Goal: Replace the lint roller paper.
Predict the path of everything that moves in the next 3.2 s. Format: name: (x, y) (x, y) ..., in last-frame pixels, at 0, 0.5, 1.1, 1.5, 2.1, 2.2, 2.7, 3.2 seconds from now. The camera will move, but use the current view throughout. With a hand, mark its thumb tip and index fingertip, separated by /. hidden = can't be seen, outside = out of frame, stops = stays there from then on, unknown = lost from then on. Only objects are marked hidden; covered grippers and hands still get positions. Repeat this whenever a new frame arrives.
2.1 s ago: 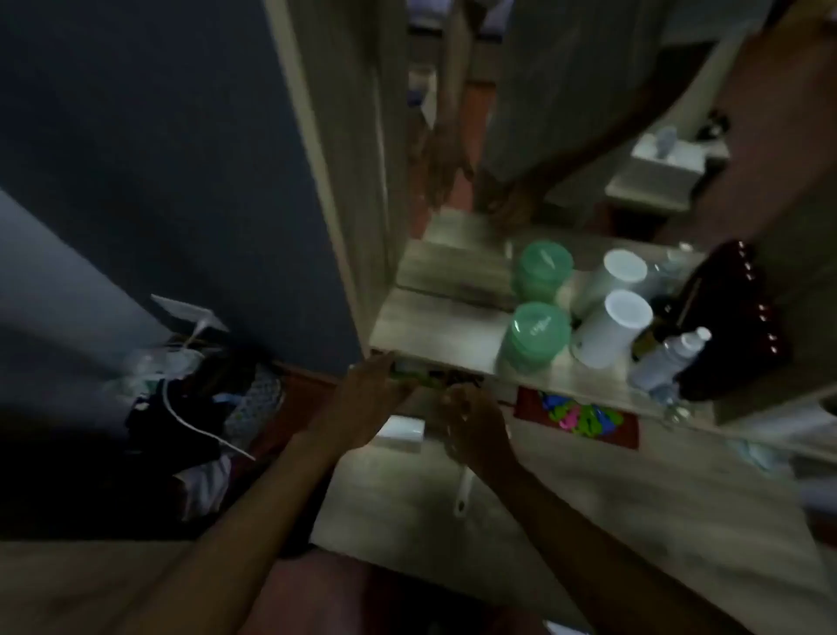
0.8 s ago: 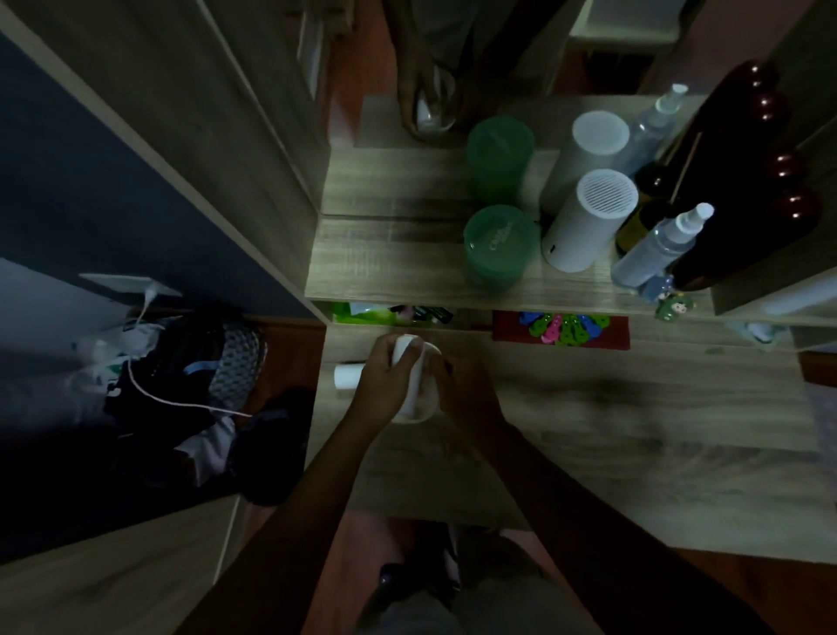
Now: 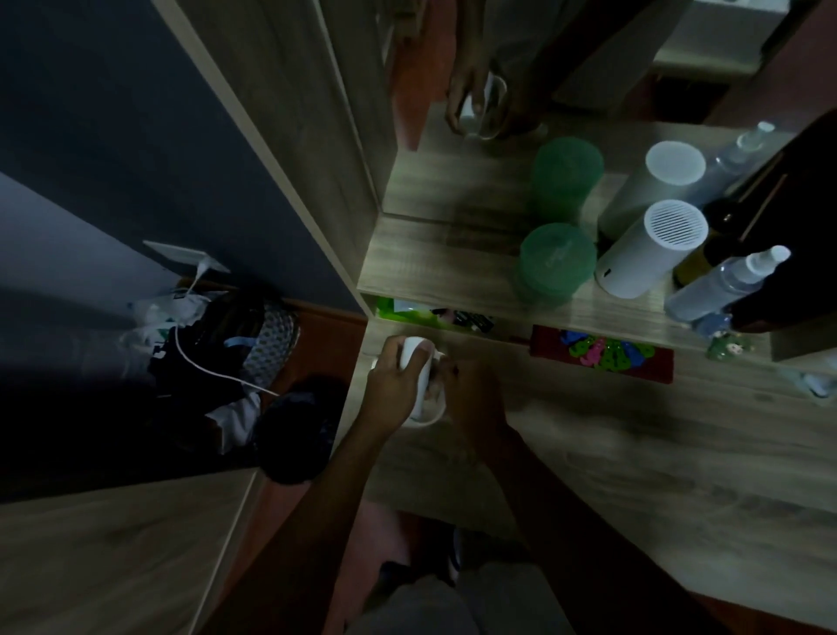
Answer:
white lint roller handle: (442, 397) (469, 403) (475, 429) stops
thin white lint paper roll: (415, 377) (428, 373) (421, 372) (414, 379) (404, 388) (397, 387) (384, 367) (383, 354)
left hand: (429, 339)/(421, 342) (455, 345)/(449, 340) (459, 347)/(443, 342) (455, 361)/(442, 348) (439, 354)/(435, 352) (422, 350)/(422, 350) (378, 333)/(385, 337) (383, 333)/(373, 339)
right hand: (446, 362)/(443, 382) (477, 372)/(474, 386) (479, 397)/(480, 414) (486, 376)/(484, 387) (469, 365)/(463, 372) (467, 371)/(464, 378) (467, 352)/(473, 362) (431, 368)/(435, 353)

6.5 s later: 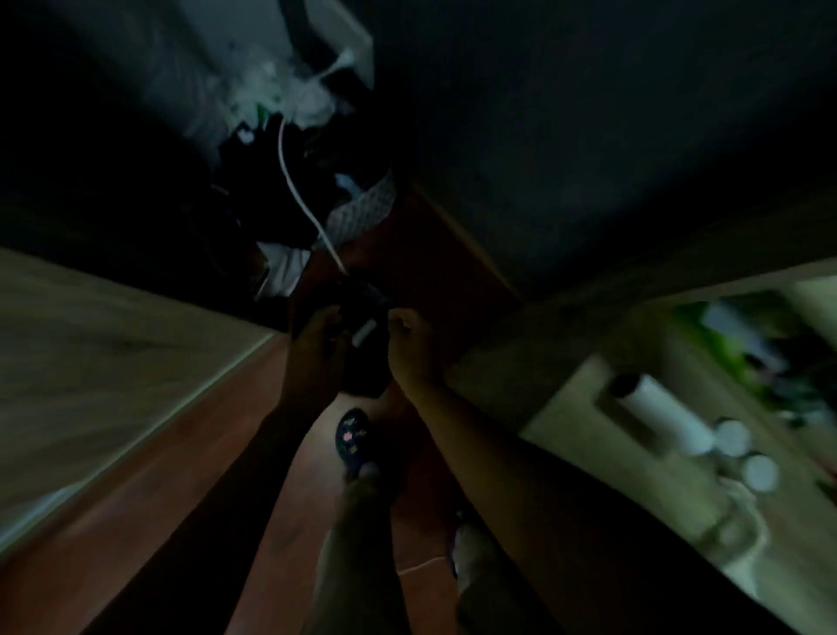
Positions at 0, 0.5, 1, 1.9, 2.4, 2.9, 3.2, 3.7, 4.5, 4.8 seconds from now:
thick white lint paper roll: (664, 414) (650, 410) (590, 422) (790, 487) outside (780, 506) (679, 466) (636, 456) (664, 449) (667, 448)
round white end cap: (732, 437) (732, 437) (747, 444) outside outside outside (790, 507) (715, 513) (741, 505) (746, 507)
round white end cap: (760, 473) (760, 473) hidden hidden hidden hidden (754, 473) (794, 468) outside outside
left hand: (342, 337)/(337, 314) (733, 456)/(717, 411) (645, 488)/(642, 437) outside outside outside outside/(798, 489) (777, 514)/(752, 495) outside/(756, 482) outside/(762, 482)
right hand: (394, 323)/(390, 317) (780, 443)/(744, 433) (738, 474)/(755, 439) outside outside outside/(813, 455) (771, 490)/(751, 454) (814, 481)/(807, 457) outside outside

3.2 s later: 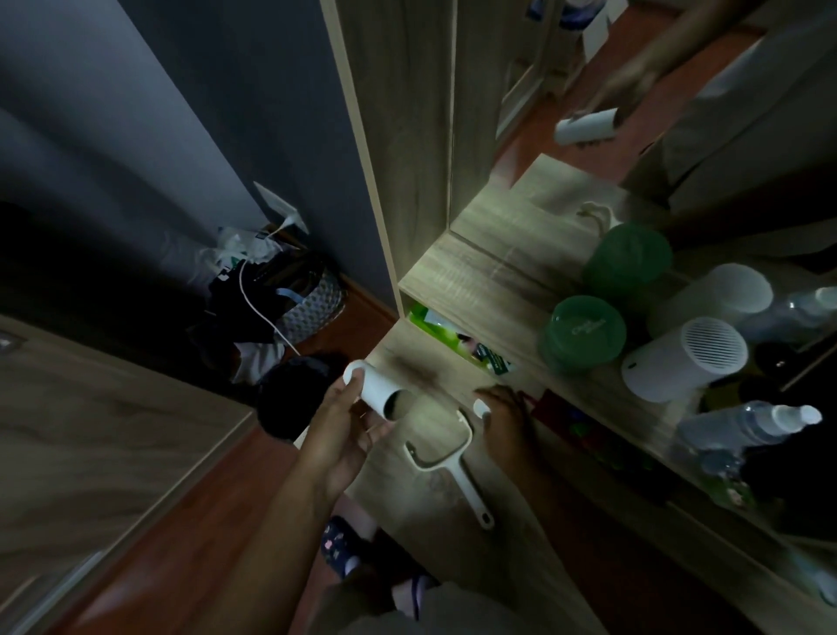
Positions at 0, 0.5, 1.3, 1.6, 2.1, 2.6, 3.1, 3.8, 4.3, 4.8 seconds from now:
white lint roller handle: (454, 462) (454, 462) (454, 462) (454, 462) (454, 462) (454, 462) (451, 463) (436, 405) stops
thick white lint paper roll: (375, 390) (367, 395) (377, 386) (376, 385) (373, 386) (375, 371) (364, 390) (365, 387) (379, 391) (382, 395)
round white end cap: (353, 373) (344, 391) (348, 382) (346, 381) (344, 375) (345, 355) (338, 372) (344, 361) (364, 355) (366, 359)
round white end cap: (481, 408) (454, 386) (402, 389) (401, 388) (401, 395) (406, 388) (392, 410) (386, 418) (395, 432) (398, 436)
left hand: (364, 372)/(371, 370) (360, 382)/(374, 384) (362, 371)/(374, 377) (362, 370)/(374, 376) (360, 371)/(364, 372) (364, 358)/(361, 353) (356, 376)/(348, 368) (353, 370)/(350, 358) (370, 371)/(366, 357) (374, 377)/(370, 362)
right hand: (486, 416)/(477, 396) (459, 389)/(459, 378) (416, 389)/(414, 378) (412, 385)/(413, 378) (414, 390)/(418, 385) (415, 383)/(427, 379) (450, 443)/(465, 475) (424, 359)/(437, 398) (419, 348)/(430, 382) (421, 349)/(436, 386)

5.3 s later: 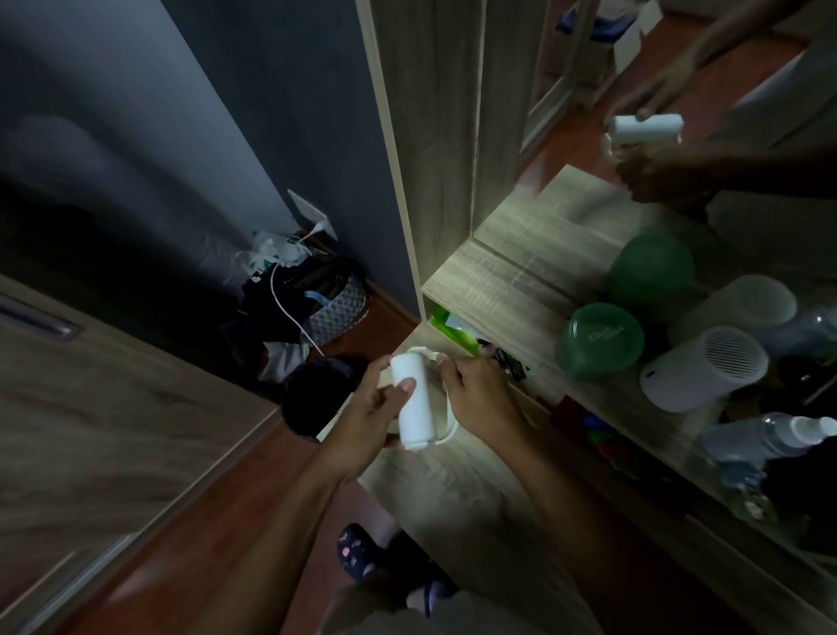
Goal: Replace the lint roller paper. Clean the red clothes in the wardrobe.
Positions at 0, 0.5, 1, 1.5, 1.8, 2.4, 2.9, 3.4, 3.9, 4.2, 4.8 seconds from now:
white lint roller handle: (450, 405) (453, 405) (425, 389) (106, 357) outside outside outside outside outside outside outside
thick white lint paper roll: (413, 399) (419, 397) (392, 370) (137, 336) outside outside outside outside outside outside outside
wooden sliding wardrobe door: (105, 426) (105, 426) (105, 426) (105, 426) (105, 426) outside outside outside hidden hidden hidden
left hand: (411, 379)/(406, 360) (421, 382)/(414, 342) (389, 354)/(390, 313) (141, 328)/(135, 286) outside outside outside outside outside outside outside
right hand: (441, 354)/(449, 388) (444, 350)/(451, 379) (424, 320)/(435, 356) (176, 302)/(216, 343) (25, 290)/(67, 331) outside/(1, 320) outside outside outside outside outside

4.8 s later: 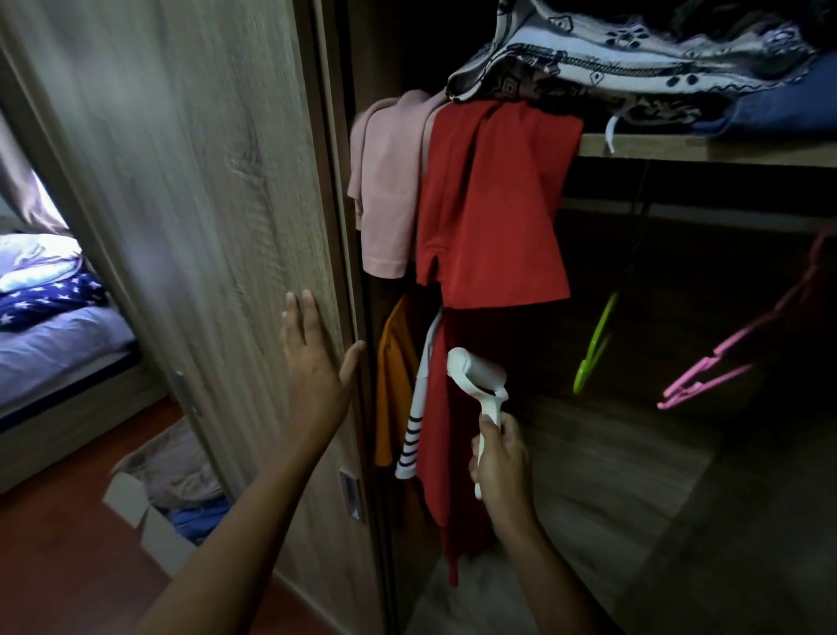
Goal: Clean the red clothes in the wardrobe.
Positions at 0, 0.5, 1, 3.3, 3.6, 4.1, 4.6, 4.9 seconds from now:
white lint roller handle: (490, 406) (499, 351) (437, 467) (488, 356) (442, 461) (493, 410) (437, 512) (481, 448)
thick white lint paper roll: (476, 371) (485, 322) (401, 470) (473, 320) (402, 468) (492, 378) (409, 506) (463, 435)
dark red shirt: (464, 419) (467, 425) (459, 413) (457, 413) (467, 402) (464, 414) (459, 401) (450, 396)
left hand: (358, 341)/(305, 297) (436, 423)/(438, 427) (369, 452)/(374, 475) (355, 451)/(363, 465) (363, 447)/(365, 469) (354, 447)/(351, 464) (337, 441)/(341, 458) (335, 445)/(341, 453)
right hand: (483, 417)/(474, 419) (497, 366)/(487, 361) (444, 471)/(441, 482) (489, 367)/(477, 366) (450, 455)/(441, 475) (494, 405)/(483, 409) (442, 509)/(434, 521) (486, 447)/(475, 457)

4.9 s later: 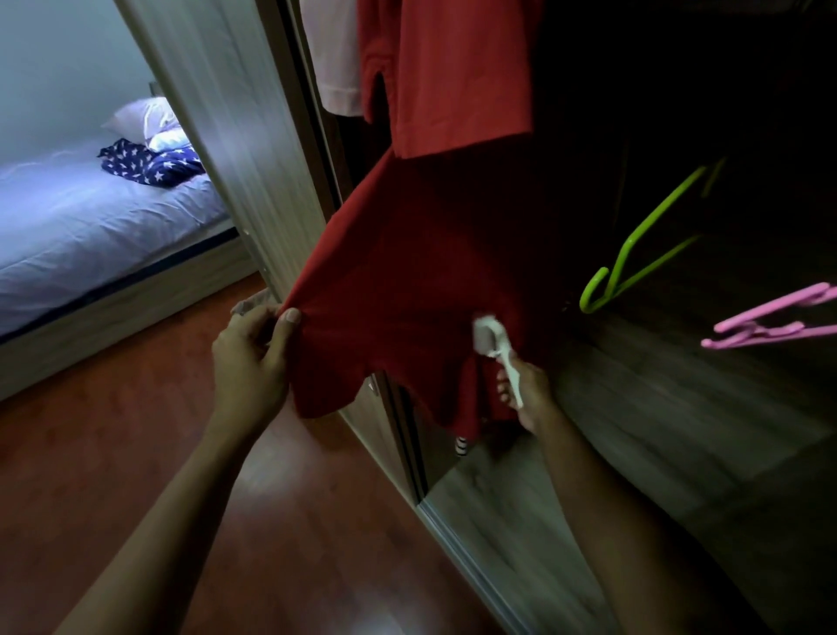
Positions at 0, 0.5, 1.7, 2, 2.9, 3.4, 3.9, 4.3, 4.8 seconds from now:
white lint roller handle: (505, 354) (462, 420) (421, 372) (502, 221) (576, 246) (467, 315) (523, 298) (458, 377) (498, 245)
thick white lint paper roll: (488, 336) (449, 406) (389, 361) (480, 179) (577, 200) (432, 302) (511, 275) (433, 372) (474, 209)
dark red shirt: (425, 281) (422, 288) (451, 297) (431, 303) (453, 306) (441, 286) (437, 291) (442, 283) (437, 297)
left hand: (293, 310)/(304, 321) (294, 309)/(301, 326) (316, 315)/(324, 326) (317, 317)/(320, 343) (315, 312)/(325, 321) (306, 315)/(320, 316) (313, 314)/(326, 321) (319, 317)/(331, 330) (327, 315)/(336, 337)
right hand: (509, 354)/(497, 361) (462, 422)/(458, 427) (425, 377)/(424, 376) (501, 244)/(480, 262) (546, 257)/(562, 287) (476, 314)/(463, 330) (520, 314)/(510, 326) (457, 385)/(456, 387) (493, 268)/(482, 279)

